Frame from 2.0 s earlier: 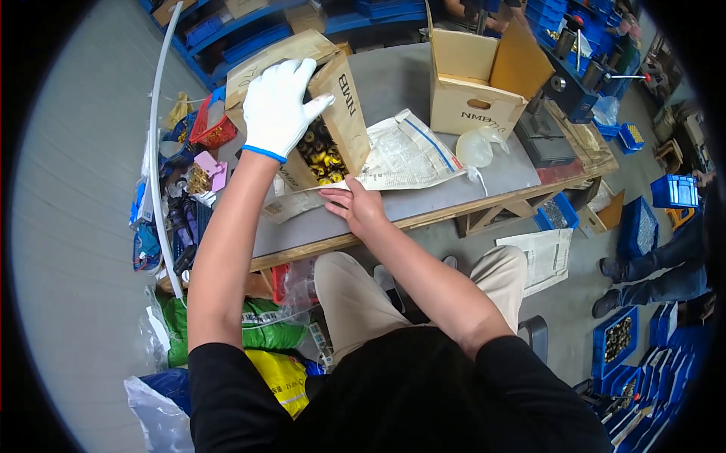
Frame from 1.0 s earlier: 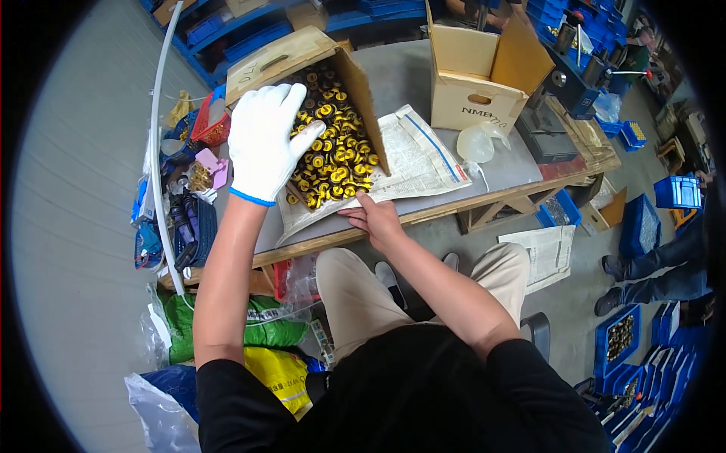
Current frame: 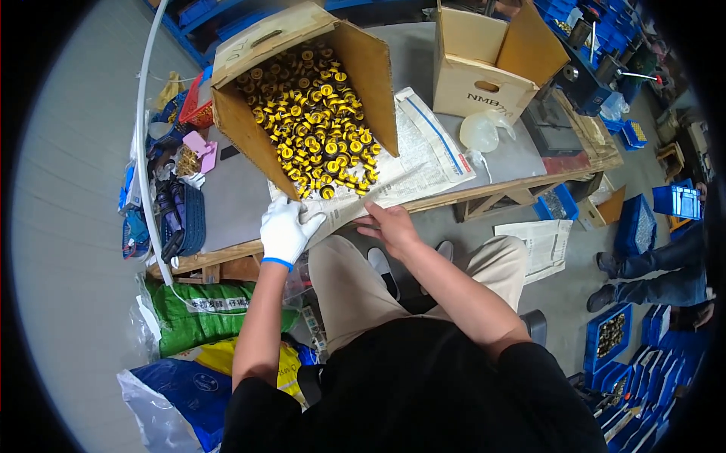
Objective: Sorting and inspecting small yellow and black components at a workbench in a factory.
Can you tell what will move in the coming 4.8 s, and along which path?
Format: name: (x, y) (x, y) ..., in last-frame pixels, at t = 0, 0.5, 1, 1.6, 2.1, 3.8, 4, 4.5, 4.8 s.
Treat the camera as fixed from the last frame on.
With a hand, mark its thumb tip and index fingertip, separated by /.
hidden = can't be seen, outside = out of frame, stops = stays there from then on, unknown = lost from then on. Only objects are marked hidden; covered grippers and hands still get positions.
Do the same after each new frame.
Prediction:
black-and-white newspaper sheet: (535, 249) (535, 249) (535, 249) (535, 249) (540, 248) (623, 143) (583, 143) (317, 263) (207, 234)
left hand: (319, 216)/(299, 211) (300, 178)/(281, 168) (284, 195)/(265, 175) (266, 207)/(256, 193) (276, 233)/(265, 224) (544, 139)/(545, 135) (504, 150)/(503, 138) (185, 269)/(198, 266) (169, 292)/(163, 279)
right hand: (367, 203)/(360, 209) (364, 206)/(359, 208) (372, 210)/(368, 214) (412, 219)/(409, 217) (527, 243)/(530, 240) (678, 205)/(676, 192) (644, 195)/(640, 186) (361, 167)/(353, 170) (340, 199)/(332, 200)

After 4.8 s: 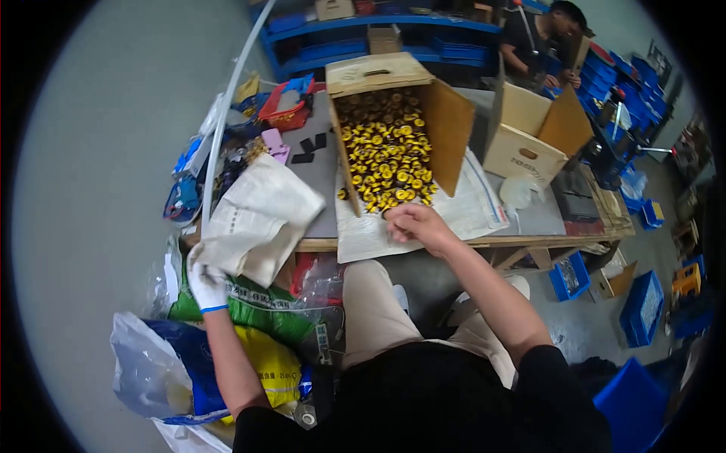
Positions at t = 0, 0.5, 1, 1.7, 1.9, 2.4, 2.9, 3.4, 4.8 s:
black-and-white newspaper sheet: (259, 221) (306, 209) (299, 210) stops
translucent piping bag of grease: (517, 193) (517, 193) (517, 193) (517, 193) (517, 193) (517, 193) (517, 193) (518, 187) (289, 216)
left hand: (205, 259)/(202, 246) (279, 267)/(277, 253) (332, 227)/(322, 194) (332, 225)/(324, 187) (332, 220)/(322, 186) (332, 202)/(340, 210) (514, 189)/(496, 175) (533, 189)/(516, 171) (283, 206)/(273, 191)
right hand: (396, 218)/(388, 218) (383, 245)/(379, 240) (347, 267)/(342, 259) (392, 302)/(390, 297) (409, 302)/(406, 298) (525, 200)/(525, 198) (531, 213)/(533, 214) (538, 226)/(537, 224) (345, 203)/(354, 197)

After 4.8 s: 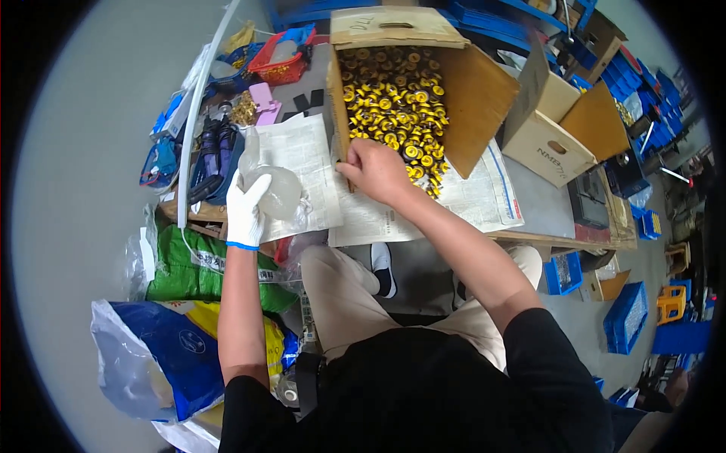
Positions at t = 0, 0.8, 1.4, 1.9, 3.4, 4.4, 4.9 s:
black-and-white newspaper sheet: (293, 176) (293, 176) (293, 176) (293, 176) (274, 184) (284, 184) (270, 186)
translucent piping bag of grease: (276, 189) (253, 198) (271, 217) (277, 219) (302, 233) (315, 230) (312, 233)
left hand: (269, 178)/(258, 158) (232, 180)/(230, 170) (232, 199)/(236, 193) (265, 187)/(272, 182) (295, 198)/(301, 197) (308, 197)/(312, 195) (310, 204)/(317, 201)
right hand: (343, 178)/(354, 171) (324, 201)/(321, 194) (319, 212)/(314, 197) (346, 186)/(338, 181) (323, 219)/(329, 233) (333, 209)/(340, 214) (311, 152)/(307, 142)

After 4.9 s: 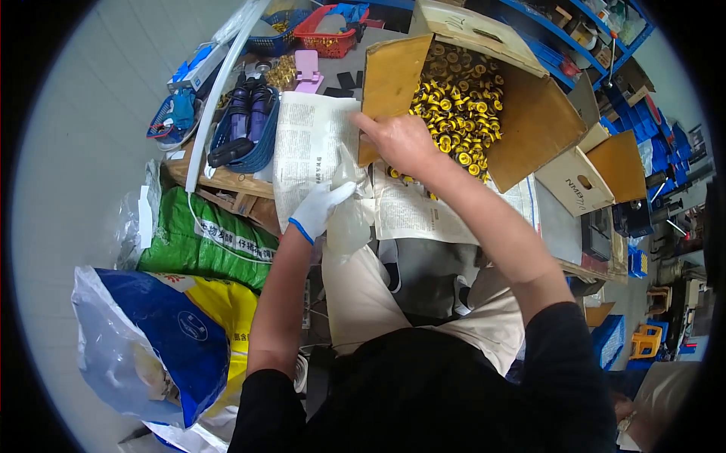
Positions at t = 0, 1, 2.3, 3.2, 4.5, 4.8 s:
black-and-white newspaper sheet: (320, 161) (323, 163) (331, 181) stops
translucent piping bag of grease: (348, 220) (339, 223) (356, 175) (371, 150) (417, 169) (408, 160)
left hand: (353, 189)/(358, 186) (342, 192)/(346, 184) (376, 152)/(374, 140) (375, 98)/(380, 105) (433, 141)/(430, 130) (412, 152)/(441, 125)
right hand: (368, 134)/(367, 123) (381, 178)/(366, 158) (367, 200)/(367, 196) (400, 175)/(398, 164) (398, 203)/(412, 189) (357, 211)/(362, 179)

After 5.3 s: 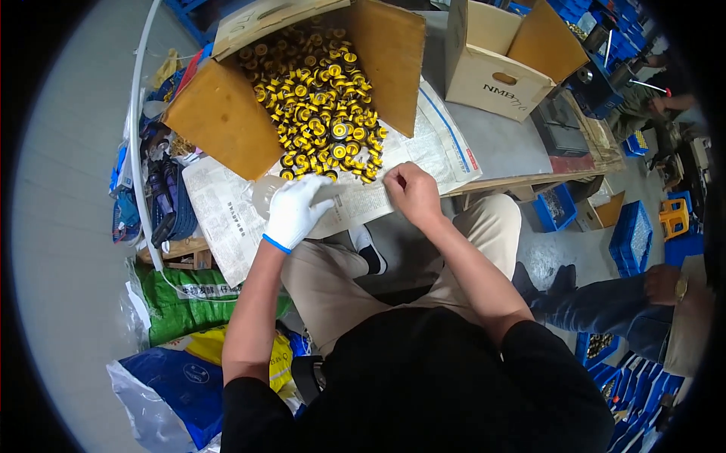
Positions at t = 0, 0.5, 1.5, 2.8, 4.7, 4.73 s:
translucent piping bag of grease: (276, 196) (281, 199) (288, 198) stops
yellow and black roller component: hidden (371, 174) (385, 180) (386, 168) (380, 173) (380, 173)
left hand: (329, 203)/(325, 183) (343, 203)/(340, 186) (350, 195)/(345, 178) (357, 191)/(348, 177) stops
right hand: (387, 179)/(391, 178) (374, 168)/(382, 174) (397, 179)/(400, 176) (398, 169)/(392, 173) (389, 169)/(389, 179) (389, 169)/(389, 179)

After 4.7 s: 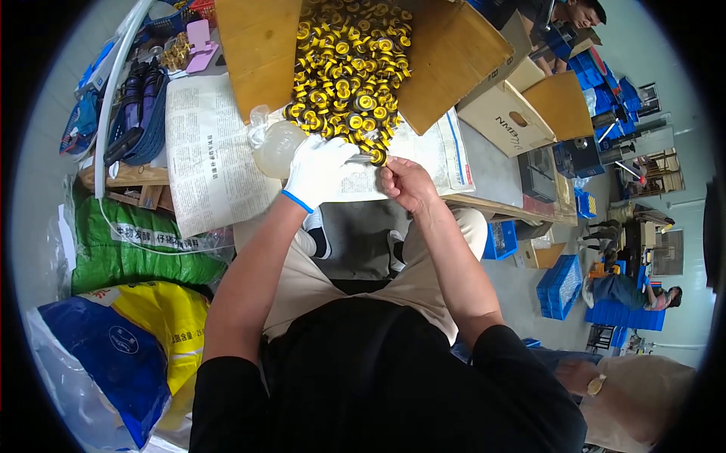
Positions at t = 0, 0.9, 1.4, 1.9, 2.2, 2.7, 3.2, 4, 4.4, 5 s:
yellow and black roller component: (378, 157) (380, 156) (403, 151) (414, 149) (414, 149) (399, 158) (380, 153) stops
right hand: (388, 156)/(385, 166) (389, 154)/(385, 167) (411, 144)/(410, 157) (430, 148)/(426, 151) (418, 157)/(423, 159) (413, 156)/(411, 160) (390, 154)/(387, 158) (386, 154)/(387, 162) stops

